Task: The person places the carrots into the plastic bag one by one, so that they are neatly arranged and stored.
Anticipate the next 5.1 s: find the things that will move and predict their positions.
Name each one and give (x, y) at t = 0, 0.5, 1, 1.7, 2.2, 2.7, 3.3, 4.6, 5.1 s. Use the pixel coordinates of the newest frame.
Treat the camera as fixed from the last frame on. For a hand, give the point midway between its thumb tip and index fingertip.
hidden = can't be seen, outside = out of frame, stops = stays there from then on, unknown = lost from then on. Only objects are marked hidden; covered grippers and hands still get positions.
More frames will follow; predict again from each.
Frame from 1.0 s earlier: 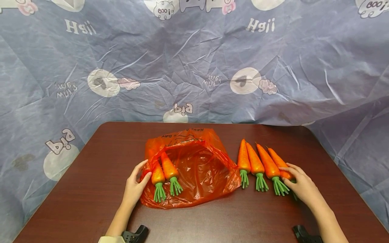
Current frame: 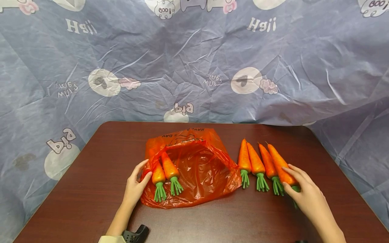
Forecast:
orange carrot with green top: (283, 169) (268, 176) (247, 183) (214, 182) (201, 174) (189, 167) (180, 164) (182, 166) (182, 166)
right hand: (286, 175) (271, 184) (252, 192) (219, 191) (205, 182) (192, 173) (182, 170) (188, 168) (196, 164)

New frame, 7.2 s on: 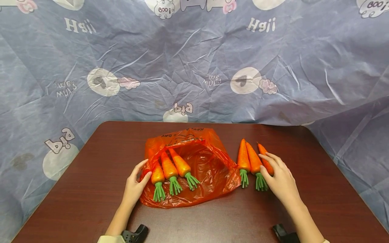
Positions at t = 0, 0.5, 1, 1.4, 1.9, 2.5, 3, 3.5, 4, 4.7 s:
orange carrot with green top: (268, 166) (268, 166) (270, 166) (270, 166) (270, 164) (268, 159) (263, 161) (257, 164) (246, 170) (227, 182)
right hand: (264, 161) (272, 163) (270, 168) (272, 169) (273, 168) (269, 165) (265, 167) (260, 171) (251, 181) (232, 193)

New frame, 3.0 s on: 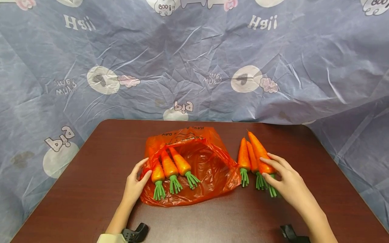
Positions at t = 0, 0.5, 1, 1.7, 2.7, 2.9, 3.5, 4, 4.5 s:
orange carrot with green top: (264, 161) (258, 164) (246, 170) (227, 182) (207, 179) (203, 176) (196, 167) (195, 162) (193, 161)
right hand: (265, 166) (260, 170) (251, 180) (232, 193) (210, 187) (207, 184) (198, 173) (196, 167) (194, 164)

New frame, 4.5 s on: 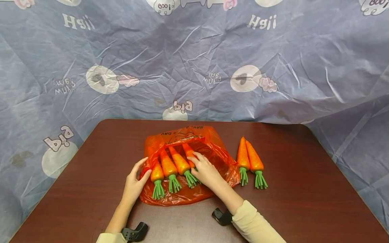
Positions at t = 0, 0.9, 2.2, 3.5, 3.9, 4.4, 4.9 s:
right hand: (193, 163) (194, 164) (231, 168) (257, 167) (256, 166) (258, 167) (261, 167)

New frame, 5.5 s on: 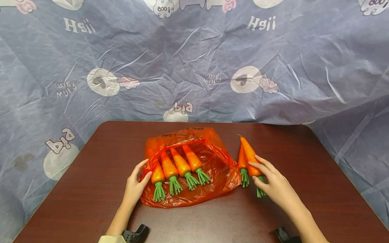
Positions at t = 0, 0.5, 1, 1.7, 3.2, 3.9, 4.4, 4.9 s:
orange carrot with green top: (253, 164) (245, 168) (228, 177) (209, 168) (205, 158) (207, 160) stops
right hand: (255, 171) (248, 178) (232, 188) (212, 176) (207, 163) (211, 169) (227, 167) (243, 158)

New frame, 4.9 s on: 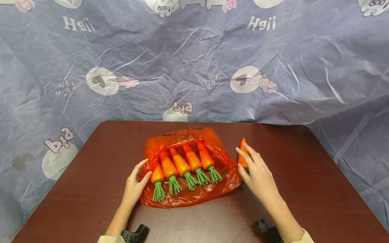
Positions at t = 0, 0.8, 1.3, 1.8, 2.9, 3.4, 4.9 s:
orange carrot with green top: (243, 159) (243, 159) (242, 160) (242, 161) (245, 162) (244, 160) (218, 179)
right hand: (242, 158) (246, 161) (244, 165) (245, 165) (248, 165) (246, 164) (221, 183)

